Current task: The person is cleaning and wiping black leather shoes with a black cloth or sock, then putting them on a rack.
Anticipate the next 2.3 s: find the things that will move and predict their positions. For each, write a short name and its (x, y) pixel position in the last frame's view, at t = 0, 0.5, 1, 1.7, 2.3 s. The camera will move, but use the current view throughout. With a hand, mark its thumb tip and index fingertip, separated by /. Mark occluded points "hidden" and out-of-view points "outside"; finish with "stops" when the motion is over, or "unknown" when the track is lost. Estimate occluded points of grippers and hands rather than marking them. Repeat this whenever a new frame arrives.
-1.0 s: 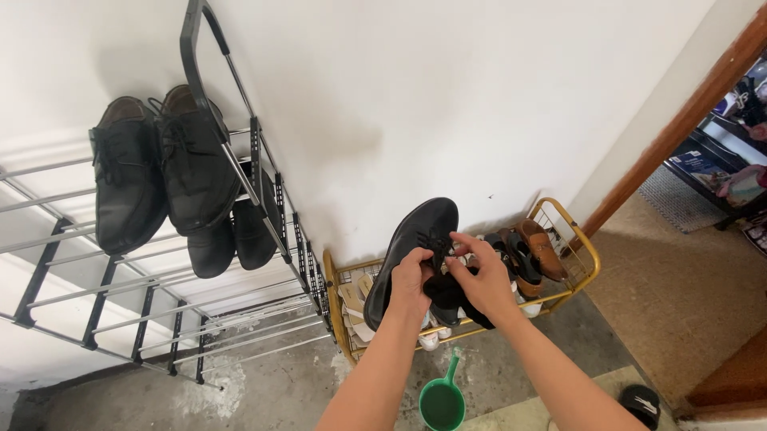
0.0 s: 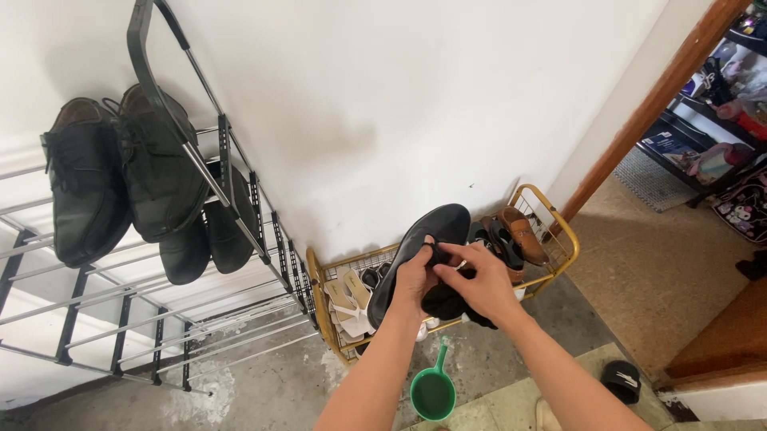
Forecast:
black leather lace-up shoe: (419, 249) (424, 204) (407, 222) (380, 265) (369, 261)
black cloth: (451, 302) (442, 297) (483, 261) (419, 229) (388, 283)
left hand: (424, 242)/(435, 242) (392, 211)/(417, 200) (392, 214)/(404, 204) (398, 271)/(397, 266) (351, 262)/(376, 252)
right hand: (444, 266)/(445, 249) (436, 264)/(441, 231) (486, 216)/(478, 214) (417, 223)/(420, 205) (383, 296)/(379, 280)

